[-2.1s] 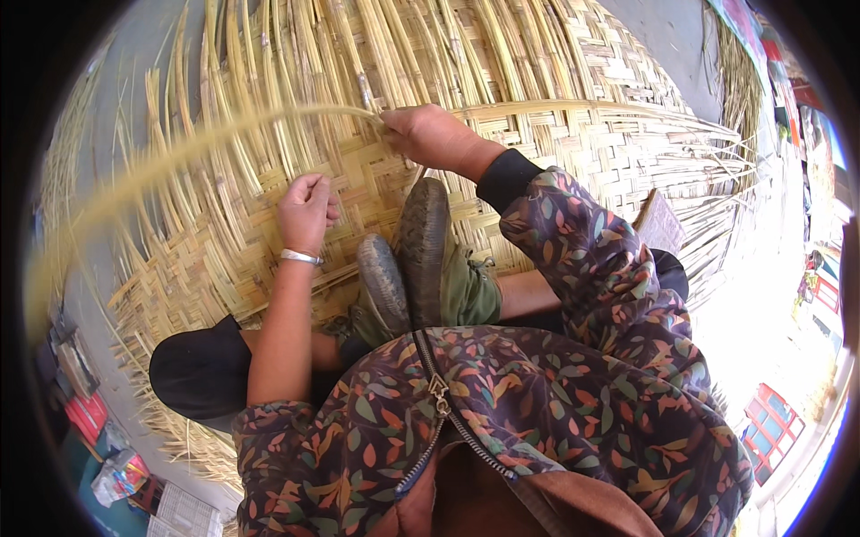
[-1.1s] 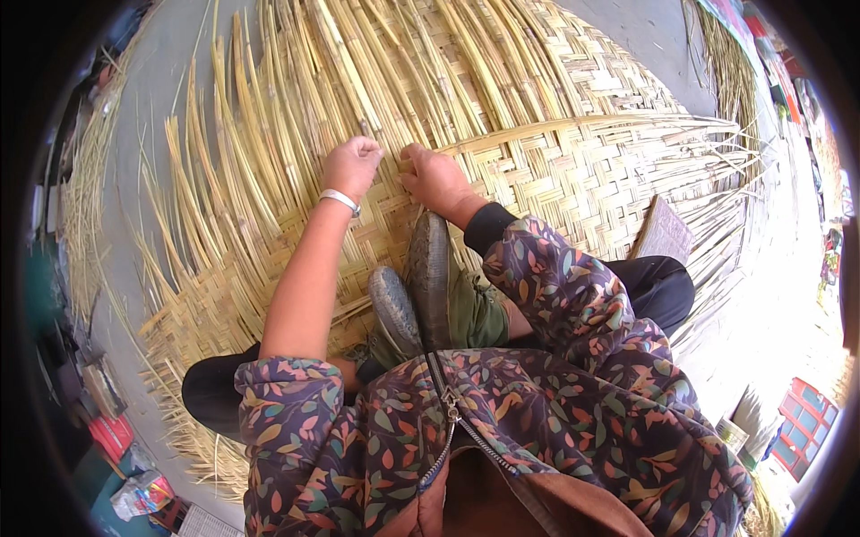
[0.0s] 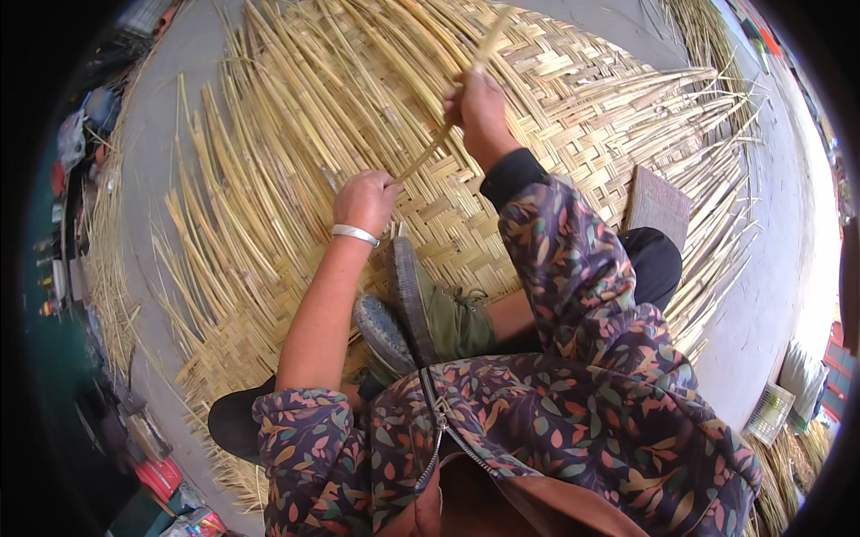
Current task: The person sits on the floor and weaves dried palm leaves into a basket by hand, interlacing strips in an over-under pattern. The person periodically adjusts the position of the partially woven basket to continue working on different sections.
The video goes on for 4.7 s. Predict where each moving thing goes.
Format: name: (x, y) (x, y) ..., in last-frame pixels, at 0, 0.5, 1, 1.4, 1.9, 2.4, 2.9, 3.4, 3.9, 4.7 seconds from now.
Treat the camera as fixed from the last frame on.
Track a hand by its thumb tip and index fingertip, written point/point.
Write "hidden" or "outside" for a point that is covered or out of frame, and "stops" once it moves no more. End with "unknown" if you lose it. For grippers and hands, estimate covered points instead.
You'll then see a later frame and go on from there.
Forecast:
long flat dried palm strip: (473, 70) (308, 92) (308, 106) (308, 109) (308, 110) (314, 108) (394, 86) (530, 84) (546, 106) (441, 67)
left hand: (399, 185)/(390, 191) (371, 171)/(366, 187) (368, 169)/(367, 187) (368, 169)/(367, 186) (364, 173)/(360, 194) (366, 169)/(368, 183) (389, 185)/(384, 172) (376, 180)/(371, 164) (383, 195)/(388, 189) (437, 146)/(421, 158)
right hand: (468, 71)/(457, 79) (381, 132)/(392, 132) (360, 159)/(382, 157) (371, 151)/(381, 148) (357, 153)/(373, 160) (370, 167)/(392, 153) (381, 135)/(385, 124) (475, 114)/(473, 111) (471, 138)/(472, 138) (442, 57)/(442, 88)

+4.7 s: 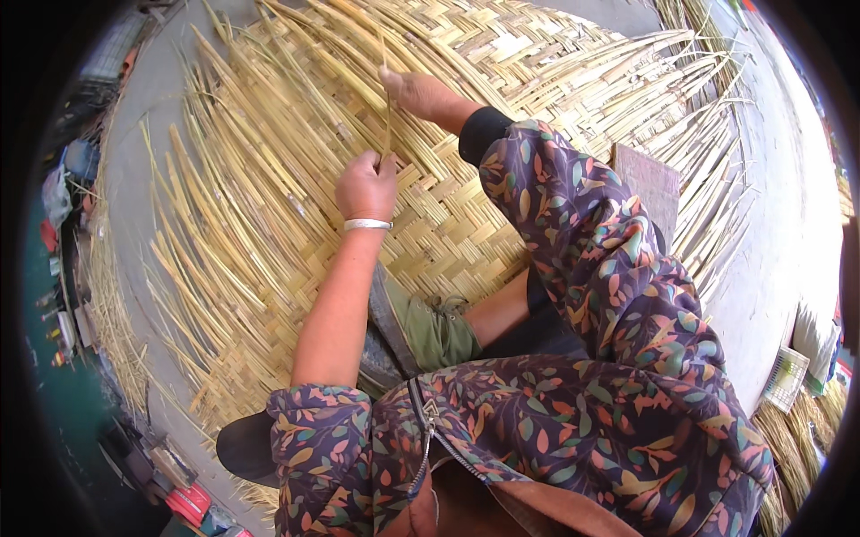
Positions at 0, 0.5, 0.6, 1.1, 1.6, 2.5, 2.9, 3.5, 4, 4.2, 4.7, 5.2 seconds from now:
long flat dried palm strip: (384, 74) (329, 77) (330, 79) (324, 87) (318, 91) (378, 95) (460, 66) (482, 64) (504, 73) (522, 76) (455, 39) (369, 63)
left hand: (394, 156)/(379, 171) (376, 157)/(367, 179) (376, 158)/(368, 179) (372, 157)/(363, 183) (367, 160)/(358, 188) (387, 159)/(382, 158) (385, 159)/(381, 158) (362, 200)/(366, 175) (361, 201)/(374, 176) (393, 167)/(396, 144) (433, 135)/(419, 145) (414, 129)/(405, 149)
right hand: (381, 64)/(391, 94) (397, 115)/(402, 109) (399, 115)/(401, 106) (377, 115)/(382, 118) (368, 143)/(379, 141) (375, 113)/(373, 112) (471, 53)/(457, 55) (434, 111)/(426, 111) (449, 110)/(442, 110) (499, 76)/(488, 80) (447, 23)/(435, 59) (404, 100)/(422, 98)

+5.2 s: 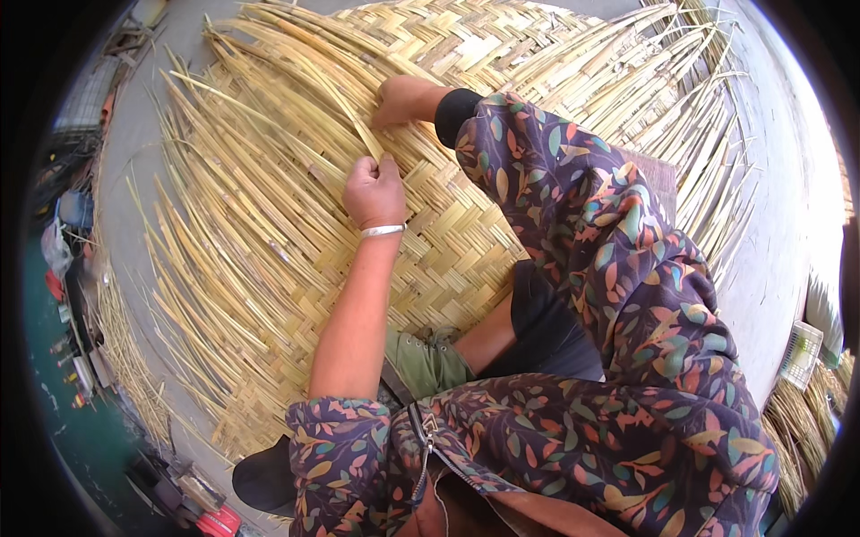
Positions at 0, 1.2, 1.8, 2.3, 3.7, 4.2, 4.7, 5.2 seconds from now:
long flat dried palm strip: (333, 91) (501, 68) (497, 77) (492, 51) (342, 74) (339, 88) (340, 83) (339, 90)
left hand: (390, 154)/(384, 176) (392, 161)/(387, 160) (416, 148)/(409, 130) (440, 133)/(428, 141) (409, 145)/(392, 143) stops
right hand: (377, 122)/(397, 116) (464, 90)/(460, 91) (476, 88)/(465, 84) (467, 73)/(462, 74) (417, 116)/(426, 115) stops

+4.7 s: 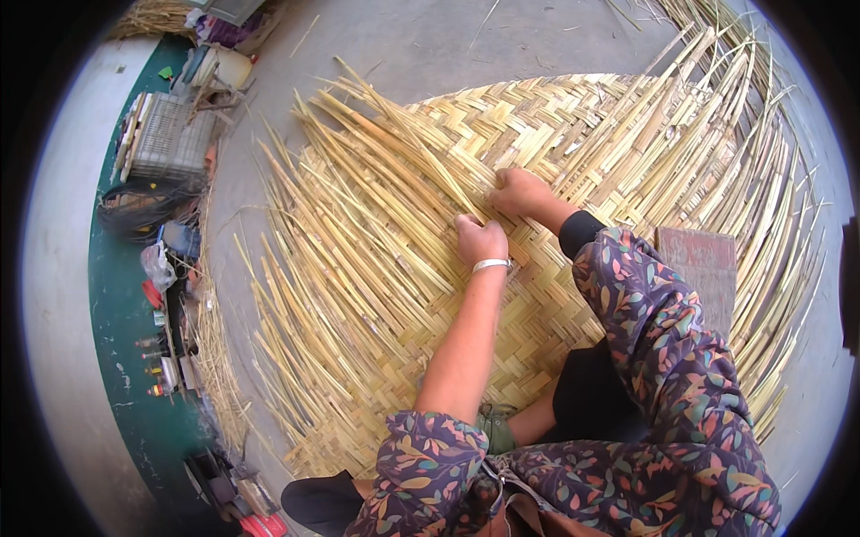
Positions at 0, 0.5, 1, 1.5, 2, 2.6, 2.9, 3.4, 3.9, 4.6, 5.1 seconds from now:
long flat dried palm strip: (419, 168) (420, 177) (490, 158) (560, 135) (569, 127) (592, 149) hidden hidden hidden hidden hidden
wide yellow dried palm strip: hidden hidden hidden hidden hidden hidden hidden (356, 484) (356, 486) (347, 533) outside
narrow yellow dried palm strip: hidden hidden hidden hidden hidden hidden hidden hidden (383, 488) outside outside
left hand: (487, 222)/(473, 220) (488, 227)/(475, 225) (502, 217)/(496, 214) (502, 212)/(494, 209) (506, 238)/(501, 221) (506, 276)/(500, 251) (336, 382)/(327, 372) (395, 499)/(391, 507) (404, 507)/(406, 509) (325, 529)/(330, 526) outside
right hand: (495, 196)/(502, 192) (496, 196)/(502, 194) (491, 183)/(486, 177) (536, 164)/(530, 159) (551, 168)/(543, 161) (524, 231)/(521, 216) (527, 226)/(522, 212) (558, 222)/(544, 210) (572, 226)/(568, 209) (539, 235)/(541, 222) (465, 291)/(462, 280)

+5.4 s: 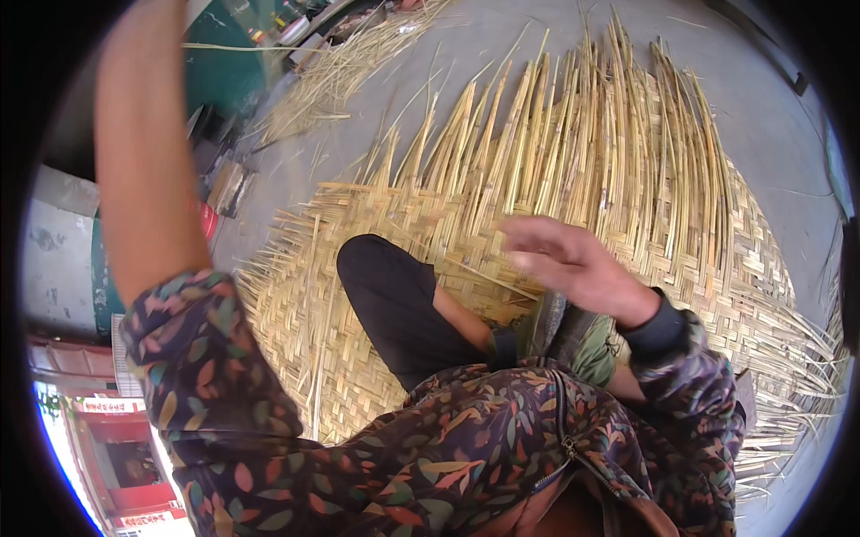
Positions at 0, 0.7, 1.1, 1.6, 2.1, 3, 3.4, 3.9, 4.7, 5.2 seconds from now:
wide yellow dried palm strip: (235, 47) outside (787, 117) (747, 284) (763, 282) (757, 262) (757, 264) (769, 266) (763, 253) (764, 251)
narrow yellow dried palm strip: (237, 243) (559, 117) (627, 63) (606, 224) (621, 230) (649, 241) stops
right hand: (523, 257)/(511, 223) (611, 61)/(594, 57) unknown

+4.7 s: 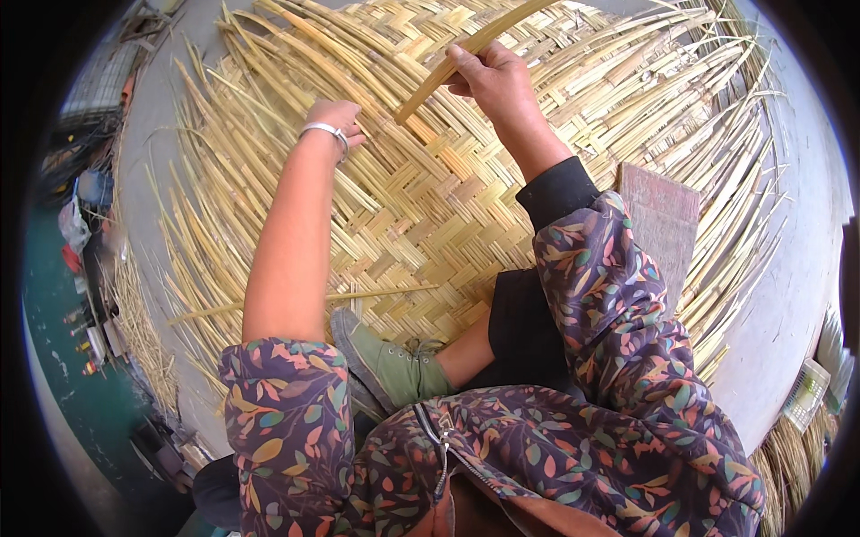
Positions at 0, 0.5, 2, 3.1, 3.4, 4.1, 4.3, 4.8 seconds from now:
wide yellow dried palm strip: (494, 30) (495, 26) (497, 27) (486, 58) (508, 45) (507, 67) (514, 66) (499, 24)
left hand: (357, 105)/(347, 111) (348, 99)/(342, 113) (359, 124)/(350, 121) (363, 190)/(361, 192) (362, 186)/(360, 189) (372, 188)/(369, 187) (389, 166)/(385, 153) (432, 131)/(422, 138)
right hand: (452, 48)/(450, 53) (455, 42)/(449, 48) (453, 43)/(447, 51) (422, 102)/(425, 107) (423, 102)/(419, 103) (448, 103)/(452, 107) (457, 97)/(457, 102) (487, 30)/(458, 52)

